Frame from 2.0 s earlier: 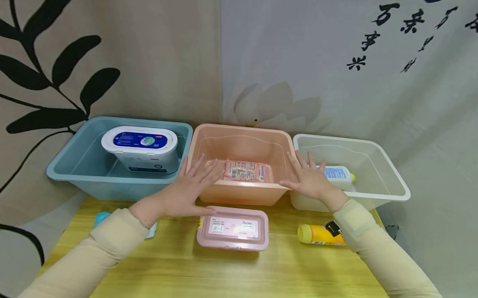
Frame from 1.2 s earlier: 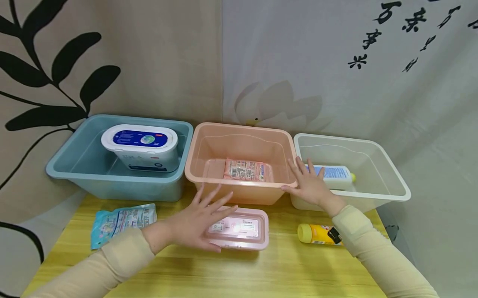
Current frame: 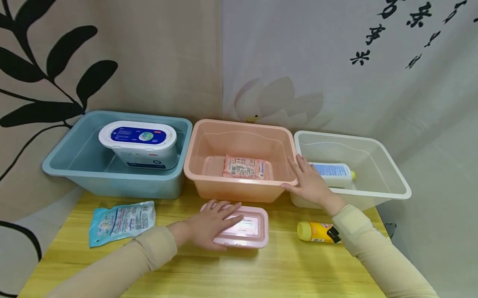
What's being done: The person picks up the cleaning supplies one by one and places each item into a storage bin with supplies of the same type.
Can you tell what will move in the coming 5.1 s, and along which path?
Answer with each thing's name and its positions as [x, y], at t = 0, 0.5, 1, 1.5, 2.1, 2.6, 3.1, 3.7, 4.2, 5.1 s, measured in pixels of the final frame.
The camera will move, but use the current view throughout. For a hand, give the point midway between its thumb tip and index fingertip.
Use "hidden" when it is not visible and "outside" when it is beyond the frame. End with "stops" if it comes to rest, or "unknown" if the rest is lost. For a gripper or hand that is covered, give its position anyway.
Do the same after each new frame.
pink plastic box with lid: [233, 227] [233, 229] [226, 221] [222, 218] [211, 207] [191, 196] [165, 182] [140, 163] [131, 150] [137, 149]
left hand: [232, 232] [230, 234] [223, 227] [219, 226] [207, 216] [188, 206] [165, 193] [145, 175] [137, 162] [140, 160]

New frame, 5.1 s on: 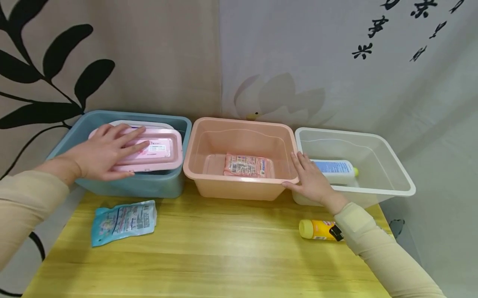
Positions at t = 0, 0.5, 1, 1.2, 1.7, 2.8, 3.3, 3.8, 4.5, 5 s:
pink plastic box with lid: [136, 149] [136, 147] [135, 154] [135, 155] [137, 158] [142, 172] stops
left hand: [139, 160] [139, 155] [138, 159] [137, 160] [138, 162] [130, 164] [109, 203] [115, 224] [129, 225] [137, 223]

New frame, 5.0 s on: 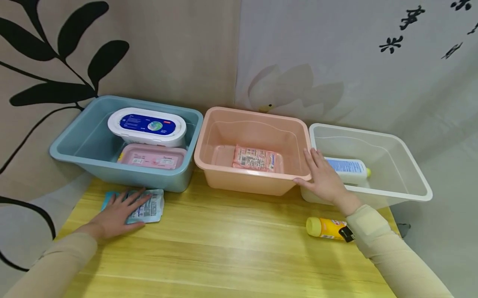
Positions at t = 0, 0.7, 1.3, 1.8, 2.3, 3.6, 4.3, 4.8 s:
light blue refill pouch: [134, 207] [150, 213] [160, 212] [170, 208] [180, 208] [204, 196] [215, 173] [223, 155]
left hand: [145, 208] [162, 215] [171, 216] [182, 214] [193, 213] [217, 205] [229, 182] [236, 163]

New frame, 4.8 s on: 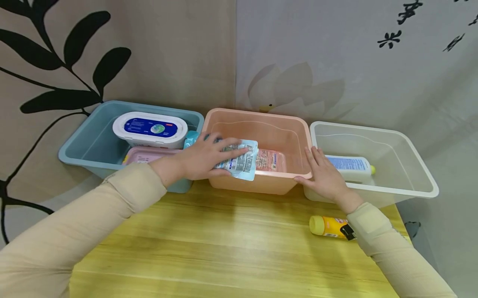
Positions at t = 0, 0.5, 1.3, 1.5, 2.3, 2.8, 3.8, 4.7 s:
light blue refill pouch: [222, 155] [229, 143] [241, 141] [244, 143] [236, 164] stops
left hand: [236, 162] [244, 149] [256, 145] [258, 146] [255, 147] [248, 143] [209, 158] unknown

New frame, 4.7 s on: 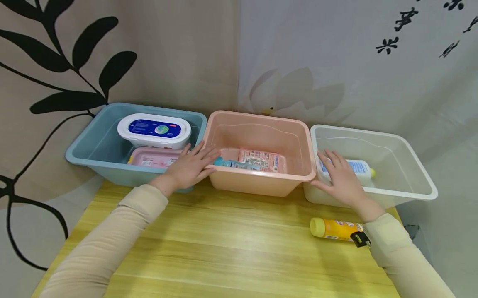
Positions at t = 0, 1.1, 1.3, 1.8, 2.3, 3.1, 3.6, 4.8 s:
yellow cleaner bottle: [350, 231] [350, 231] [350, 231] [350, 231] [352, 230] [353, 233] [357, 228] [376, 229]
right hand: [309, 166] [380, 225] [373, 227] [355, 227] [348, 227] [353, 235] [359, 234] [392, 234]

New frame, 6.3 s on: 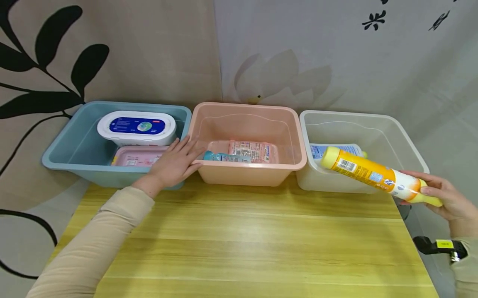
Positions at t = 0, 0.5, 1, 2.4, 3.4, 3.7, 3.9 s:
yellow cleaner bottle: [379, 176] hidden hidden [346, 147] [349, 141] stops

